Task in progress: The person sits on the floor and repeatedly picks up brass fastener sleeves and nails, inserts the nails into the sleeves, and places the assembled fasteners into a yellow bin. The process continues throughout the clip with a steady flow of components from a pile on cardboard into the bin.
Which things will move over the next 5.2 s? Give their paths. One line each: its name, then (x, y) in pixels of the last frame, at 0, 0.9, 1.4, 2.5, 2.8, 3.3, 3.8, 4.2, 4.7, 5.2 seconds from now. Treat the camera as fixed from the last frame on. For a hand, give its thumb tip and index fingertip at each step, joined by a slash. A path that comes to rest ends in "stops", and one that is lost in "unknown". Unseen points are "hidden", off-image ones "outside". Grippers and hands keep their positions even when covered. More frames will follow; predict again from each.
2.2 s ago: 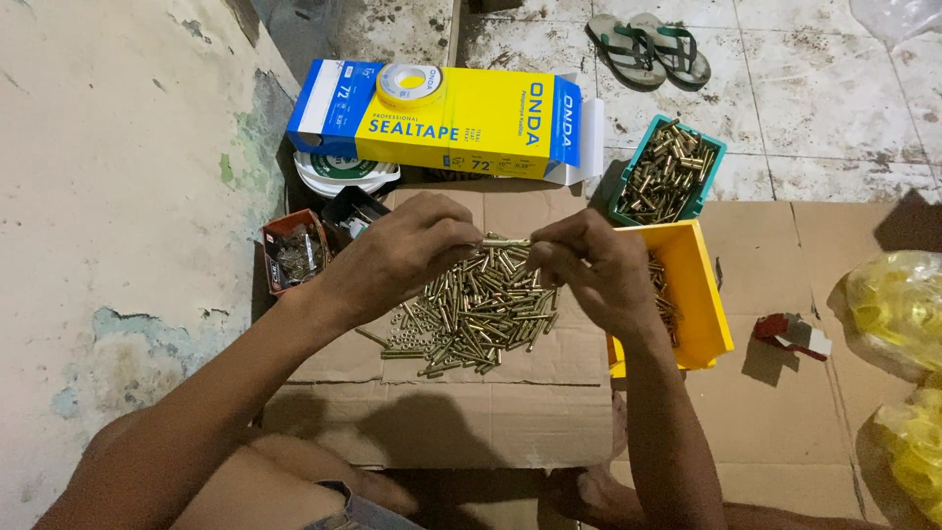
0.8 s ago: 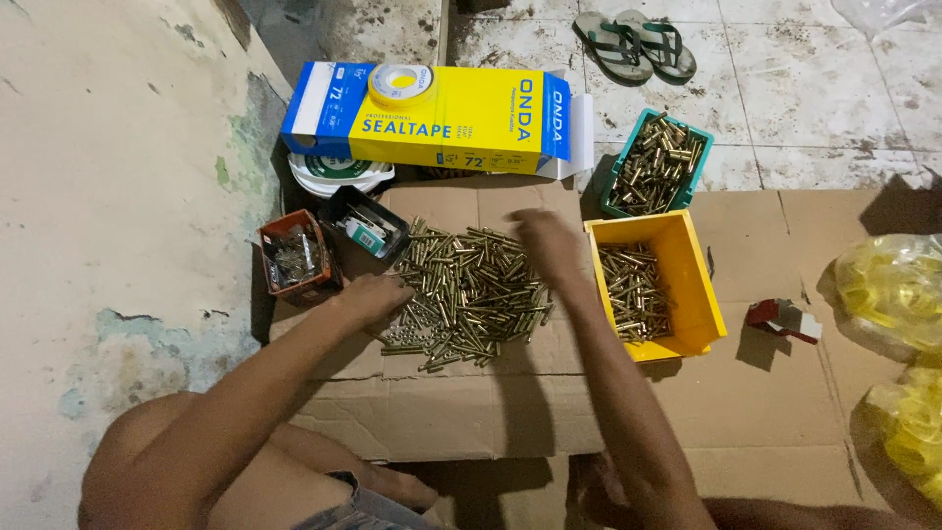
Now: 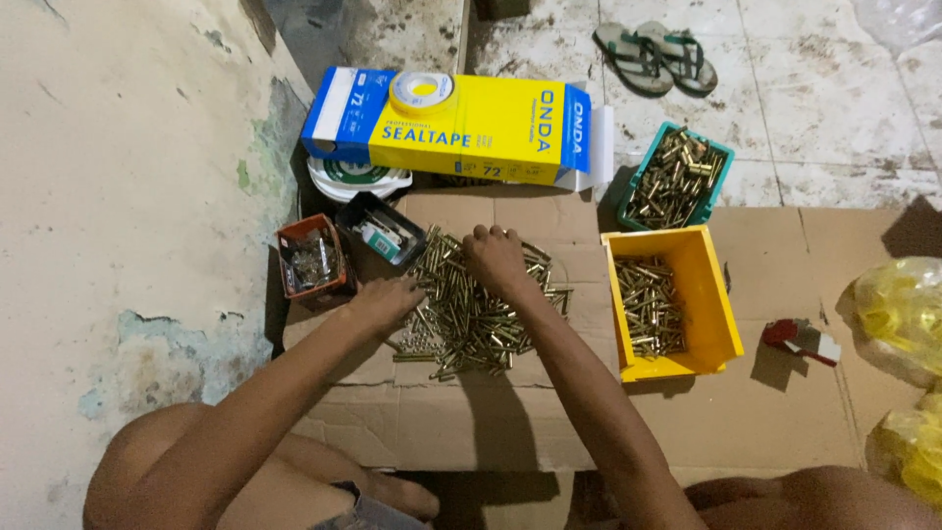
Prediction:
left hand: (408, 312)/(418, 297) (409, 322)/(417, 303) (410, 301)/(418, 287) (411, 301)/(421, 291) (420, 298)/(436, 281) (430, 296)/(444, 288) (482, 199)/(472, 194) (482, 202)/(474, 199) (486, 207)/(476, 206) (488, 213)/(480, 213)
right hand: (471, 256)/(471, 246) (447, 231)/(447, 216) (443, 251)/(446, 244) (580, 189)/(586, 166) (578, 189)/(585, 166) (575, 190)/(581, 176) (598, 177)/(610, 173) (588, 182)/(605, 178) (588, 183)/(605, 179) (580, 185)/(595, 183)

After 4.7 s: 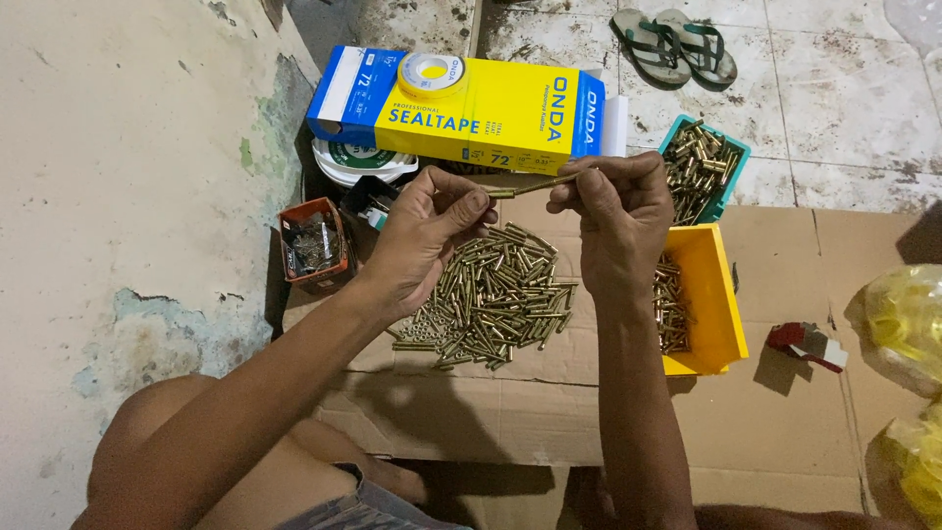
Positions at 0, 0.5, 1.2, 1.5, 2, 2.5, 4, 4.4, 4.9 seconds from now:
long brass bolt: (548, 183) (543, 186) (524, 217) (529, 201) (543, 173) (554, 169) (557, 167) (552, 166) (542, 176)
brass sleeve: (499, 193) (501, 197) (508, 217) (509, 206) hidden hidden hidden hidden hidden
left hand: (482, 194)/(473, 192) (483, 200)/(476, 200) (498, 214)/(500, 210) (488, 209)/(496, 200) (461, 260)/(462, 245) (452, 265)/(460, 259) (492, 160)/(484, 157) (504, 170)/(499, 169) (491, 166)/(487, 160)
right hand: (589, 173)/(607, 169) (581, 174)/(597, 173) (525, 217)/(525, 206) (534, 205)/(530, 190) (582, 171)/(588, 158) (597, 169)/(604, 158) (599, 165)/(607, 157) (593, 167)/(600, 160) (556, 182)/(562, 171)

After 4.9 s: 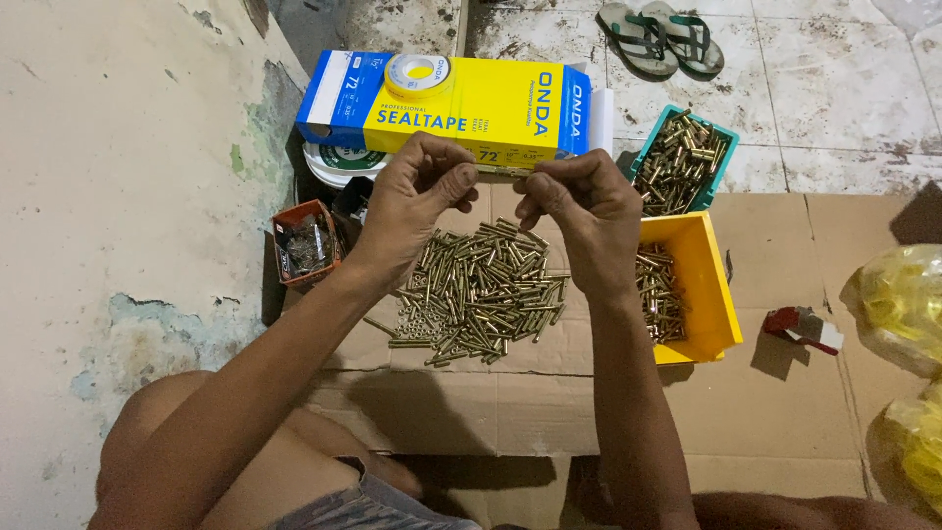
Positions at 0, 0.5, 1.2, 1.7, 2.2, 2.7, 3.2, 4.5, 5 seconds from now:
long brass bolt: (523, 174) (513, 181) (543, 162) (559, 152) (566, 146) (558, 148) (542, 155) (496, 189) (506, 181)
brass sleeve: (497, 169) (497, 175) (535, 153) (553, 142) (561, 138) (552, 140) (535, 148) (484, 183) (498, 174)
small brass washer: hidden hidden hidden hidden hidden hidden hidden (461, 177) (481, 160)
left hand: (471, 166)/(469, 160) (471, 169)/(467, 157) (415, 258)/(413, 255) (398, 301)/(399, 292) (399, 313)/(406, 303) (400, 311)/(404, 304) (461, 222)/(457, 218) (462, 181)/(463, 164) (463, 187)/(455, 138)
right hand: (536, 179)/(542, 167) (526, 191)/(530, 179) (554, 181)/(552, 165) (574, 169)/(568, 157) (578, 164)/(575, 154) (572, 166)/(570, 156) (559, 173)/(557, 161) (512, 200)/(510, 184) (520, 192)/(515, 181)

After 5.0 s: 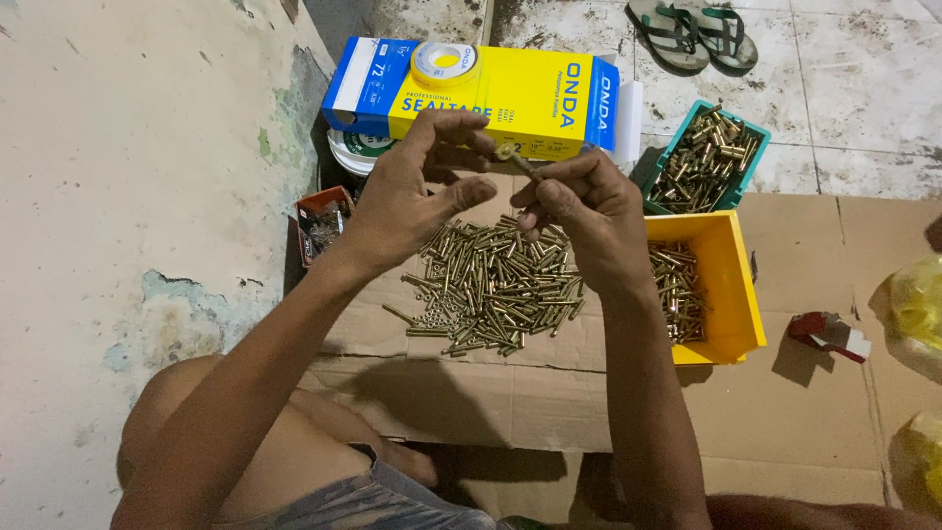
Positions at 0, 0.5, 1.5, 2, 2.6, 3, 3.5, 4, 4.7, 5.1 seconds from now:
long brass bolt: (533, 172) (570, 146) (562, 146) (544, 160) (531, 164) (526, 166) (517, 172) stops
brass sleeve: (525, 165) (566, 137) (556, 139) (536, 155) (524, 158) (517, 161) (509, 167) stops
small brass washer: (508, 150) (556, 119) (545, 122) (519, 140) (504, 144) (498, 148) (487, 156) (480, 157) stops
small brass nut: hidden hidden hidden (468, 138) (480, 148) (476, 147) (481, 154) (477, 156) stops
left hand: (489, 177)/(484, 127) (413, 290)/(416, 279) (449, 249)/(453, 241) (461, 145)/(461, 129) (472, 156)/(474, 144) (467, 151)/(470, 140) (469, 153)/(479, 135) (465, 159)/(473, 146) (461, 157)/(475, 144) (461, 166)/(471, 151)
right hand: (547, 185)/(543, 173) (582, 165)/(583, 151) (576, 165)/(575, 151) (560, 176)/(560, 164) (549, 178)/(550, 167) (545, 182)/(544, 169) (536, 186)/(535, 172) stops

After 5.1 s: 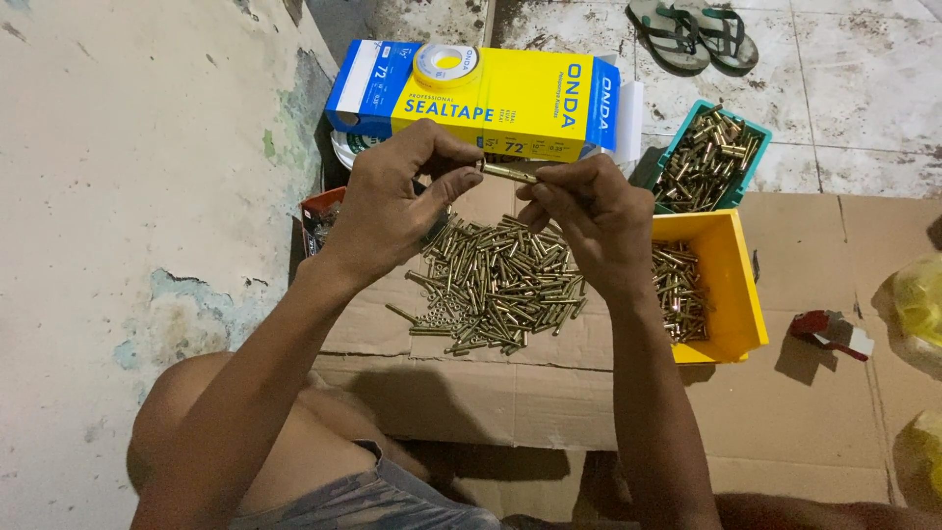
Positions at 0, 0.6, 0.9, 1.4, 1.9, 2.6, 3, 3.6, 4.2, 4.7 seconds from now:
long brass bolt: (517, 175) (519, 179) (513, 181) (508, 173) (509, 178) (506, 181) (503, 175) (559, 219) (559, 232) (567, 256)
brass sleeve: (506, 172) (510, 176) (503, 178) (500, 170) (500, 176) (500, 180) (497, 175) (553, 218) (551, 231) (559, 254)
small brass washer: (481, 165) (479, 170) (478, 173) (467, 163) (470, 168) (474, 175) (475, 176) (532, 214) (534, 229) hidden
small brass nut: (478, 165) (481, 170) (475, 173) (463, 162) (468, 173) (470, 174) (471, 176) (529, 215) (530, 229) (539, 247)
left hand: (465, 170)/(476, 154) (479, 175)/(484, 162) (461, 168)/(474, 161) (452, 161)/(464, 153) (460, 172)/(463, 167) (463, 181)/(468, 170) (462, 178)/(464, 170) (519, 211)/(525, 198) (530, 229)/(525, 225) (526, 253)/(536, 257)
right hand: (542, 190)/(543, 173) (541, 190)/(540, 176) (537, 192)/(538, 178) (546, 192)/(546, 169) (548, 182)/(549, 170) (534, 186)/(532, 171) (530, 169)/(527, 166) (592, 228)/(583, 226) (590, 235)/(582, 236) (593, 257)/(582, 269)

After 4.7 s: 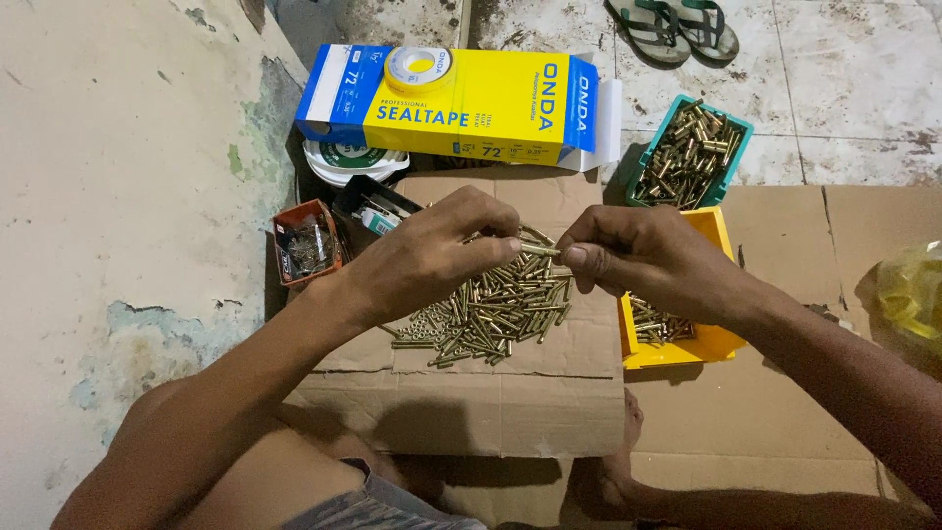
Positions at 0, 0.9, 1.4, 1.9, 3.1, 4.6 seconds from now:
long brass bolt: (545, 252) (537, 273) (637, 237) hidden hidden hidden
brass sleeve: (537, 250) (531, 270) (632, 235) hidden hidden hidden
left hand: (503, 251)/(513, 255) (506, 270)/(507, 275) (450, 275)/(452, 249) (438, 288)/(448, 264) (452, 280)/(466, 273) (506, 259)/(498, 253)
right hand: (570, 252)/(561, 264) (555, 277)/(556, 296) (649, 240)/(654, 234) (683, 279)/(685, 279) (636, 295)/(640, 287) (527, 302)/(527, 287)

